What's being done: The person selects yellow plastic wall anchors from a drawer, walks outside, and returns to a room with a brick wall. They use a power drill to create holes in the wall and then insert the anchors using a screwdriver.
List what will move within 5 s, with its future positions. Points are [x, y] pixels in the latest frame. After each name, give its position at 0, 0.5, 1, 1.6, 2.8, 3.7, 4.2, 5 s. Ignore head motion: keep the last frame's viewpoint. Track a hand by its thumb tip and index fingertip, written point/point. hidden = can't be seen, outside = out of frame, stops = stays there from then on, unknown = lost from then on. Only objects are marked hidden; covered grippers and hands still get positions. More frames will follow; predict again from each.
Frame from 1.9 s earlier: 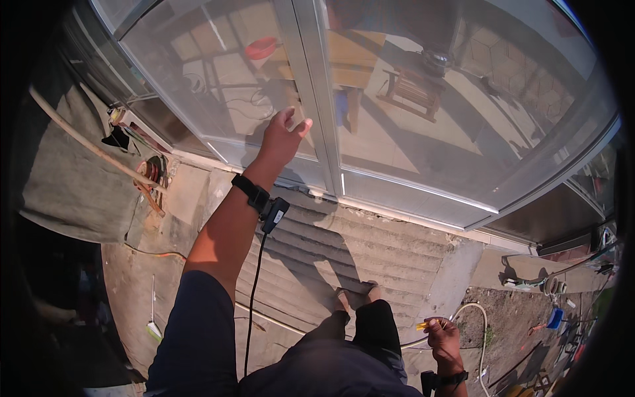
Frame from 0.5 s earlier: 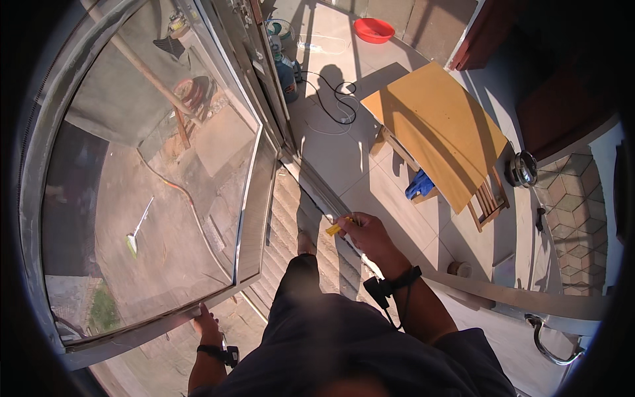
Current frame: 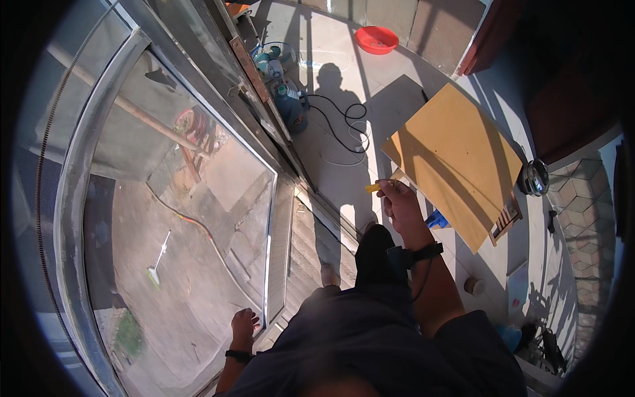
yellow plastic wall anchor: [373, 188] [420, 108] [391, 65] [361, 25] outside outside outside outside
yellow plastic wall anchor: [373, 190] [420, 109] [391, 66] [362, 26] outside outside outside outside
left hand: [248, 310]/[252, 310] [259, 283]/[262, 287] [296, 293]/[292, 296] [299, 187]/[301, 198] [295, 15]/[298, 20] [271, 1]/[272, 3] outside outside
right hand: [381, 182]/[378, 185] [430, 104]/[424, 108] [399, 59]/[395, 64] [368, 20]/[365, 24] outside outside outside outside

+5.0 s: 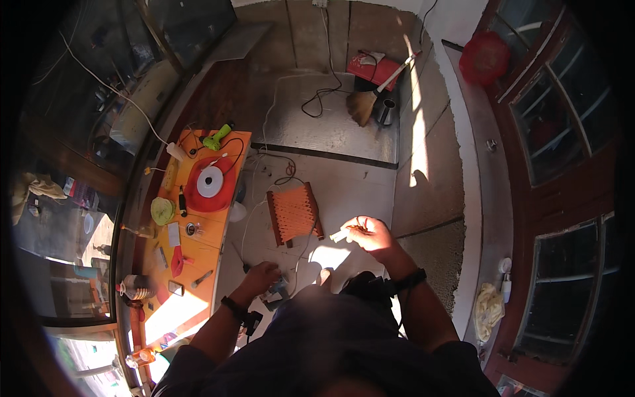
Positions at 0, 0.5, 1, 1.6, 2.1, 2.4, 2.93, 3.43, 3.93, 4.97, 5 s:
yellow plastic wall anchor: [339, 235] [342, 126] [315, 73] [317, 56] [324, 70] [328, 74] stops
yellow plastic wall anchor: [339, 237] [339, 131] [313, 73] [289, 64] [284, 70] [279, 70] [276, 64] stops
left hand: [279, 272]/[276, 270] [336, 133]/[338, 136] [315, 73]/[315, 77] [292, 64]/[291, 67] [284, 69]/[283, 71] [279, 70]/[279, 70] [277, 65]/[277, 65] stops
right hand: [347, 230]/[343, 231] [341, 124]/[339, 129] [317, 74]/[315, 78] [317, 55]/[317, 60] [325, 71]/[324, 75] [328, 76]/[327, 78] stops

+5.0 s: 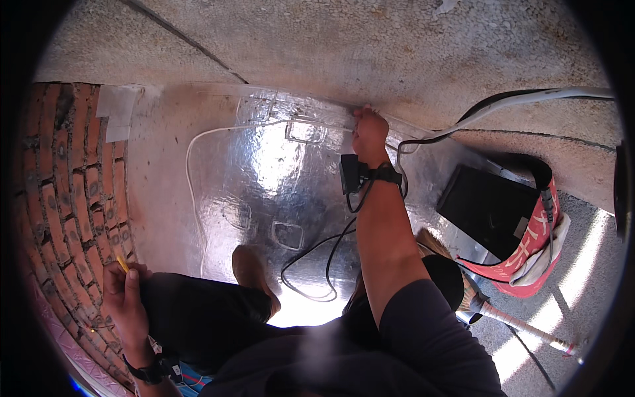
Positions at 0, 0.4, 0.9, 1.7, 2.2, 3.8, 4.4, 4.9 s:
yellow plastic wall anchor: [123, 264] [122, 269] [116, 279] [117, 279] [121, 267] outside outside outside
left hand: [130, 269]/[132, 270] [128, 274]/[130, 274] [124, 282]/[126, 285] [125, 283]/[126, 284] [128, 274]/[129, 273] outside outside outside
right hand: [362, 105]/[356, 114] [357, 108]/[350, 116] [356, 110]/[367, 116] [354, 112]/[365, 120] [352, 126]/[345, 121] outside/[264, 387] outside outside

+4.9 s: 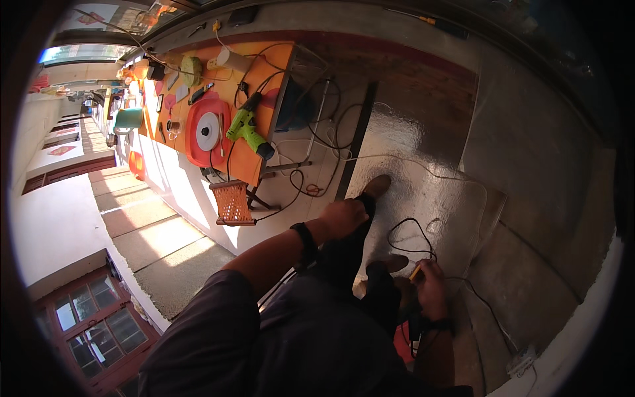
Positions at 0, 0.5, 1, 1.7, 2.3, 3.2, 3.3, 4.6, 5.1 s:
yellow plastic wall anchor: [415, 274] [401, 237] [419, 249] hidden hidden hidden hidden [426, 322] [421, 330]
green cordless drill: [244, 126] [244, 126] [244, 126] [244, 126] [244, 126] [257, 142] [258, 145] [462, 275] [465, 263]
left hand: [364, 216]/[358, 215] [321, 195]/[318, 197] [336, 107]/[334, 105] [376, 37]/[375, 25] [304, 121]/[297, 114] [264, 170]/[261, 174] [265, 172]/[262, 177] [456, 248]/[465, 255] [469, 243]/[471, 249]
right hand: [424, 263]/[420, 265] [408, 227]/[403, 228] [419, 249]/[421, 244] [407, 299]/[410, 298] [408, 294]/[409, 290] [408, 288]/[411, 283] [407, 289]/[410, 285] [429, 325]/[430, 324] [425, 335]/[423, 333]

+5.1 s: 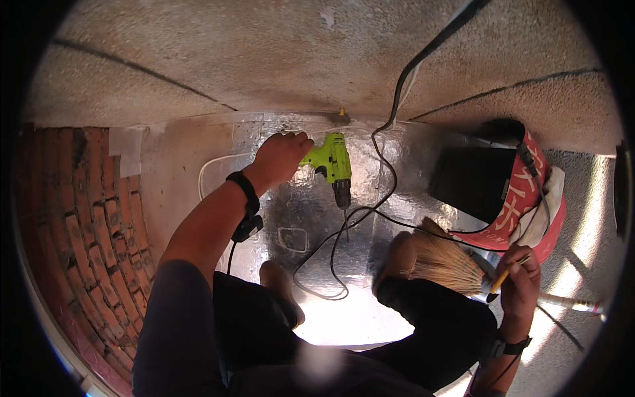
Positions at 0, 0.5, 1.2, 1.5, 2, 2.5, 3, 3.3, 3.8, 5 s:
yellow plastic wall anchor: [500, 280] [508, 305] [513, 303] stops
green cordless drill: [332, 159] [337, 146] [339, 146] [340, 143] [340, 137] [339, 134] [344, 142] [340, 137] [339, 143] [341, 134]
metal screw: [522, 260] [534, 295] [538, 294] [540, 293] [541, 293] stops
left hand: [295, 159]/[306, 147] [302, 142]/[313, 130] [304, 146]/[315, 131] [305, 142]/[316, 129] [303, 139]/[312, 127] [307, 146]/[313, 124] [309, 149]/[319, 129] [306, 145]/[316, 126] [305, 149]/[314, 127] [306, 143]/[317, 123]
right hand: [515, 264]/[510, 263] [527, 296]/[523, 294] [530, 295]/[527, 293] [532, 295]/[528, 293] [533, 296]/[529, 293] stops

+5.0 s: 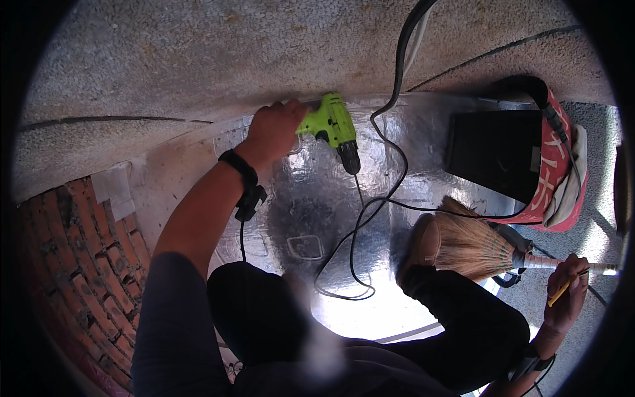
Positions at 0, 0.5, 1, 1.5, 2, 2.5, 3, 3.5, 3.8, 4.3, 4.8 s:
yellow plastic wall anchor: [559, 293] [521, 292] [318, 208] [286, 188] stops
green cordless drill: [332, 123] [286, 168] [268, 186] stops
metal screw: [582, 272] [554, 249] [351, 166] [356, 167] [345, 138] [337, 100] stops
left hand: [296, 141]/[303, 115] [255, 184]/[264, 161] [247, 205]/[243, 185] [246, 210]/[241, 192] [246, 211]/[241, 193] [241, 213]/[241, 195] [241, 216]/[241, 195] stops
right hand: [575, 276]/[570, 272] [541, 256]/[538, 254] [341, 176]/[342, 181] [351, 170]/[348, 174] [348, 137]/[341, 146] [338, 102]/[330, 107] [332, 97]/[328, 100] [335, 108]/[331, 109] [336, 95]/[333, 96] [336, 106]/[333, 108] [339, 104]/[333, 109]

